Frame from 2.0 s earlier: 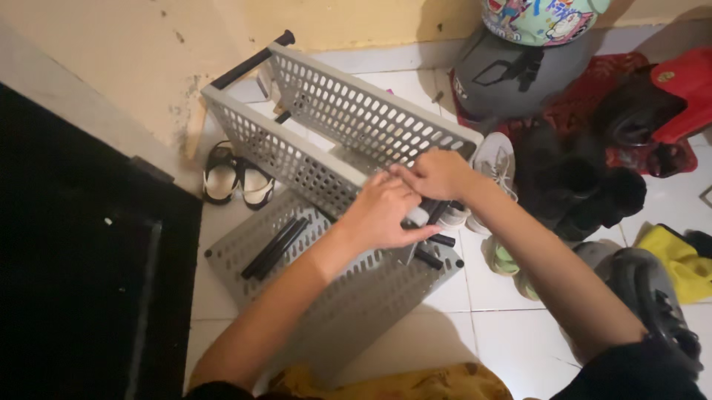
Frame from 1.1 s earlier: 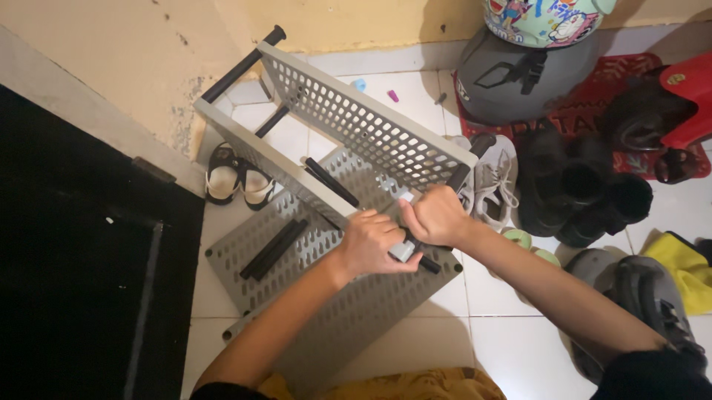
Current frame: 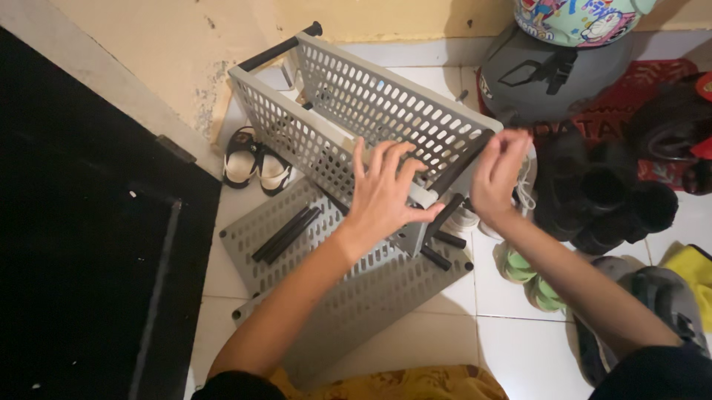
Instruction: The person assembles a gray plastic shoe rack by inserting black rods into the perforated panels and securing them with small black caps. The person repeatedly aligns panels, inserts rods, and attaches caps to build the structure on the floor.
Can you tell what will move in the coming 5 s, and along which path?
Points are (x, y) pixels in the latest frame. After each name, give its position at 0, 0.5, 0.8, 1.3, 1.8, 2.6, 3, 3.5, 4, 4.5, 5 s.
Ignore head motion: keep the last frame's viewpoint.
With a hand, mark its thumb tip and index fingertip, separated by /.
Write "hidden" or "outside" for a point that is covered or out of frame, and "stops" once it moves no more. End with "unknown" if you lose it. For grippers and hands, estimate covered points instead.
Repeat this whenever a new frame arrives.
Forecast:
gray perforated shelf panel: (317, 156) (322, 162) (313, 150) (308, 112) (303, 112) (272, 94) (273, 80) (258, 55) (227, 61) (300, 116) (354, 162)
gray perforated panel with black feet: (392, 111) (387, 114) (386, 104) (419, 78) (405, 63) (378, 52) (384, 53) (389, 33) (392, 22) (420, 84) (444, 117)
black rod: hidden hidden hidden hidden hidden hidden hidden hidden (324, 136) (342, 110) (353, 94)
black rod: (267, 54) (262, 53) (253, 52) (262, 39) hidden hidden (301, 58) (297, 64) (293, 70) (336, 40) (328, 37)
left hand: (440, 208)/(416, 168) (366, 203)/(351, 182) (387, 227)/(361, 191) (386, 207)/(345, 169) (371, 196)/(360, 161) (347, 175)/(332, 151) (331, 169)/(314, 160) (324, 149)/(305, 141) (282, 138)/(249, 125) (344, 216)/(336, 169) (348, 124)/(323, 127)
right hand: (495, 143)/(496, 141) (416, 248)/(397, 219) (417, 238)/(410, 219) (401, 203)/(411, 185) (392, 189)/(399, 176) (362, 172)/(362, 156) (357, 164)/(364, 155) (340, 106)/(362, 116) (364, 91)/(390, 102) (396, 201)/(398, 188) (442, 242)/(437, 236)

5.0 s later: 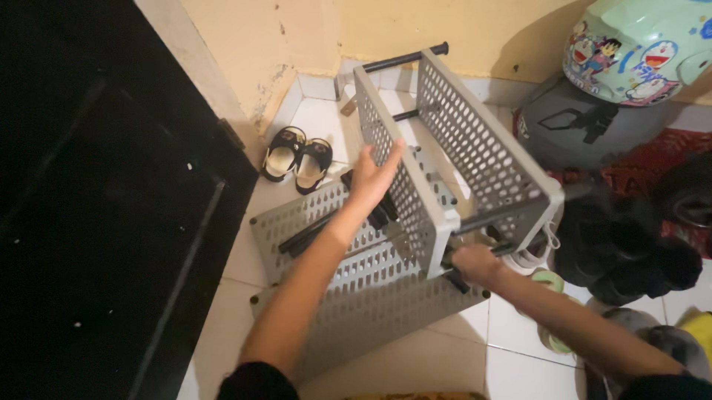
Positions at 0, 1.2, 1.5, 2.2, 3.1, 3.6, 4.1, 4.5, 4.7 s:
gray perforated shelf panel: (400, 178) (378, 172) (367, 114) (427, 74) (363, 53) (376, 97) (366, 78) (377, 90) (372, 112)
gray perforated panel with black feet: (484, 150) (460, 139) (473, 97) (531, 78) (516, 38) (506, 112) (483, 76) (485, 89) (482, 107)
black rod: (405, 116) (388, 111) hidden hidden outside (484, 9) outside (450, 1) (451, 26)
black rod: (392, 61) (376, 55) (362, 5) hidden (446, 124) (451, 183) (443, 146) (446, 157) (447, 182)
left hand: (403, 141)/(375, 141) (391, 175)/(389, 169) (390, 162)/(370, 123) (419, 182)/(405, 133) (387, 150)/(385, 164) (382, 152)/(362, 116) (378, 151)/(362, 117) (385, 158)/(364, 123) (395, 193)/(354, 126)
right hand: (465, 271)/(461, 264) (485, 174)/(496, 167) (495, 153)/(511, 151) (499, 161)/(498, 146) (470, 136)/(476, 128) (434, 161)/(433, 154) (437, 196)/(449, 173) (389, 187)/(398, 160) (382, 206)/(391, 178)

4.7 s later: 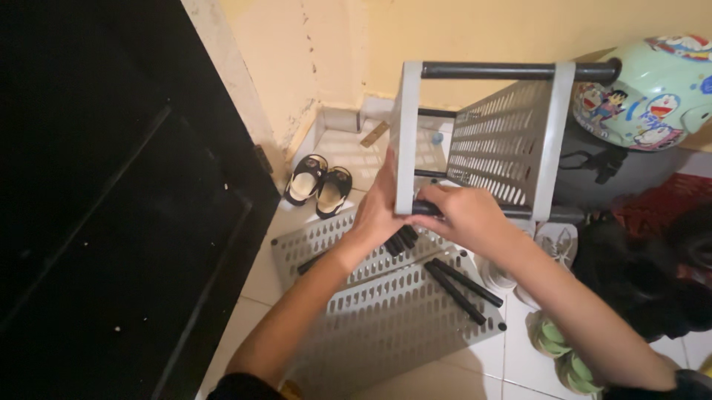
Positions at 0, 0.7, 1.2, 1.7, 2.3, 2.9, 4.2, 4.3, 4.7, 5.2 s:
gray perforated shelf panel: (405, 139) (423, 157) (418, 161) (412, 164) (410, 175) (403, 183) (411, 180) (410, 179) (386, 174) (371, 169)
gray perforated panel with black feet: (510, 144) (518, 162) (516, 160) (516, 160) (514, 164) (524, 165) (488, 191) (489, 192) (498, 182) (499, 182)
black rod: (487, 71) (502, 103) (497, 97) (499, 98) (492, 102) (500, 128) (434, 241) (433, 245) (464, 251) (471, 250)
black rod: (473, 210) (482, 238) (482, 233) (481, 234) (476, 237) (462, 250) (417, 282) (414, 281) (442, 281) (445, 280)
left hand: (418, 216)/(388, 150) (422, 230)/(430, 209) (423, 221)/(425, 204) (412, 229)/(422, 208) (416, 238)/(412, 213) (403, 237)/(404, 223) (402, 239)/(412, 206) (398, 242)/(410, 210) (383, 221)/(391, 191) (343, 199)/(345, 162)
right hand: (409, 226)/(419, 201) (424, 255)/(435, 242) (431, 240)/(435, 224) (428, 250)/(426, 229) (424, 247)/(423, 235) (437, 193)/(454, 168) (413, 244)/(417, 239) (412, 247)/(417, 237) (433, 257)/(436, 242) (435, 255)/(439, 241)

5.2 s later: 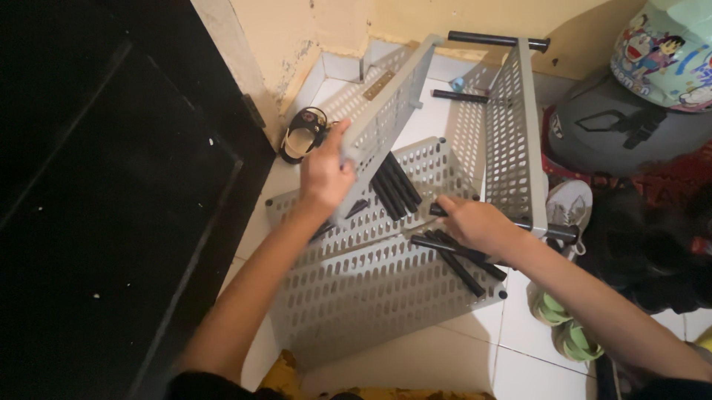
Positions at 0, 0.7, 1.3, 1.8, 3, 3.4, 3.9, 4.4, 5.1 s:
gray perforated shelf panel: (380, 124) (364, 162) (364, 171) (366, 172) (351, 173) stops
gray perforated panel with black feet: (514, 144) (514, 142) (515, 144) (513, 143) (480, 122) (437, 110) (452, 95) (412, 129) (421, 170)
black rod: (478, 218) (487, 215) (487, 218) (486, 216) (440, 238) (377, 257) (347, 203) (302, 204) (337, 216)
black rod: (449, 248) (451, 243) (452, 244) (451, 244) (370, 222) (312, 202) (284, 119) (261, 109) (308, 135)
left hand: (343, 161)/(346, 121) (317, 220)/(334, 204) (307, 241)/(329, 226) (314, 238)/(327, 222) (424, 235)/(440, 257) (390, 204)/(406, 215) (349, 158)/(348, 158) (308, 162)/(301, 159) (332, 184)/(322, 180)
right hand: (440, 223)/(445, 207) (451, 220)/(452, 203) (449, 222)/(454, 209) (499, 174)/(541, 140) (493, 174)/(514, 151) (444, 182)/(466, 158) (424, 168)/(450, 152) (465, 185)/(477, 168) (315, 222)/(317, 214)

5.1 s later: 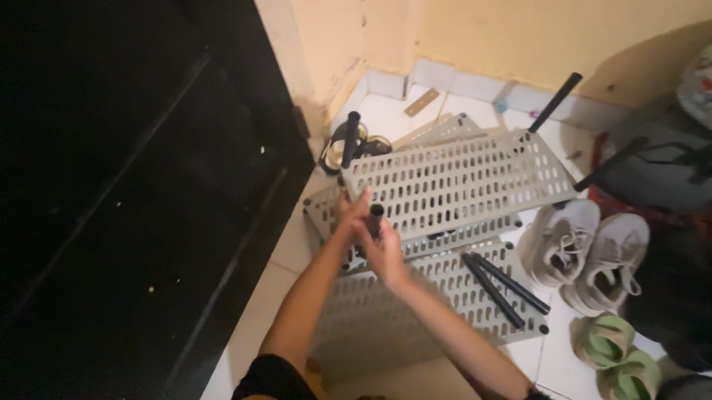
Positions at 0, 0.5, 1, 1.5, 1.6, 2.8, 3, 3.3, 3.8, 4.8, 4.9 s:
gray perforated panel with black feet: (462, 181) (450, 178) (451, 179) (447, 180) (446, 180) (446, 181) (447, 182) (458, 181) (454, 185) stops
black rod: (376, 220) (375, 226) (379, 242) (377, 237) (383, 234) (457, 245) (453, 244) hidden hidden hidden hidden
black rod: (350, 139) (345, 146) (348, 156) (347, 153) (346, 153) (342, 148) (348, 156) (361, 166) (367, 176) (370, 192) (380, 197)
left hand: (369, 188)/(359, 184) (363, 202)/(363, 209) (370, 206)/(368, 231) (366, 205)/(367, 218) (366, 205)/(365, 221) (361, 192)/(347, 186) (363, 194)/(343, 188) (370, 202)/(352, 192) (361, 199)/(360, 195) (358, 198)/(352, 190) (354, 196)/(345, 187)
right hand: (354, 224)/(356, 217) (361, 221)/(356, 223) (360, 247)/(365, 252) (359, 243)/(372, 237) (364, 246)/(371, 238) (448, 240)/(470, 237) (457, 235)/(471, 232) (386, 197)/(406, 167) (356, 180)/(362, 173) (361, 200)/(358, 188) (370, 204)/(367, 192)

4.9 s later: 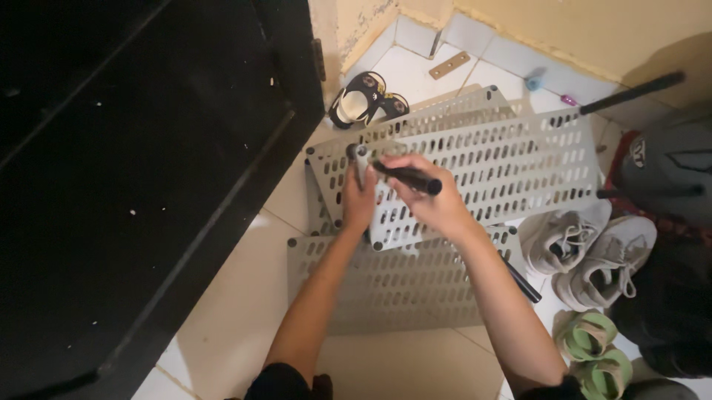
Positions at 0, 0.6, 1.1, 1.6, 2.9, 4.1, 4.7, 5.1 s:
gray perforated panel with black feet: (481, 178) (462, 154) (476, 125) (474, 152) (629, 99) (583, 101) (671, 89) (672, 94)
black rod: (408, 177) (541, 222) (474, 215) (476, 234) stops
left hand: (370, 170)/(361, 159) (364, 145)/(349, 138) (330, 138)/(332, 130) (337, 144)/(340, 136) (458, 134)/(466, 127) (564, 199)/(575, 167) (610, 212)/(628, 182) (619, 205)/(608, 201)
right hand: (392, 182)/(391, 168) (535, 216)/(589, 201) (479, 204)/(499, 205) (544, 209)/(536, 195) (600, 171)/(629, 148) (559, 184)/(580, 161) (647, 136)/(654, 173) (632, 143)/(651, 174)

